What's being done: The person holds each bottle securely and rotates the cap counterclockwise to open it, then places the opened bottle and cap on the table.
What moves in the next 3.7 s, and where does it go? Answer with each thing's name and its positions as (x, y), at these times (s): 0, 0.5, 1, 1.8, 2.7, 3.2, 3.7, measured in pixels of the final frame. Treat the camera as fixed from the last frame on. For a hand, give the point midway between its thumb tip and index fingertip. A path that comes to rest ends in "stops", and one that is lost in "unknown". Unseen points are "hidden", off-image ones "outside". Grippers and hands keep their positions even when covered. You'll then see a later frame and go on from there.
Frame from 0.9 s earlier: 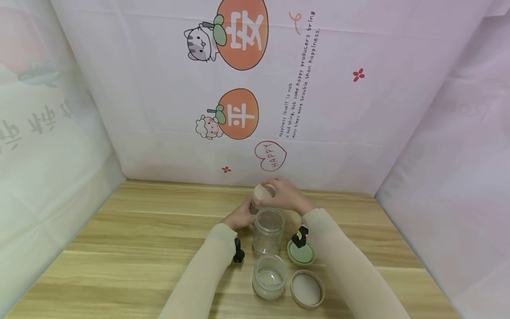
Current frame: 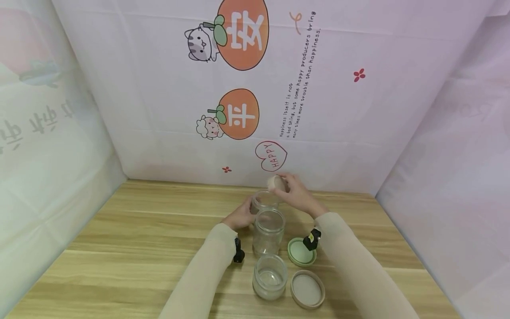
beige jar lid: (277, 184) (288, 184) (293, 191) (301, 207) (297, 222) stops
right hand: (279, 182) (289, 180) (293, 190) (302, 204) (303, 218) stops

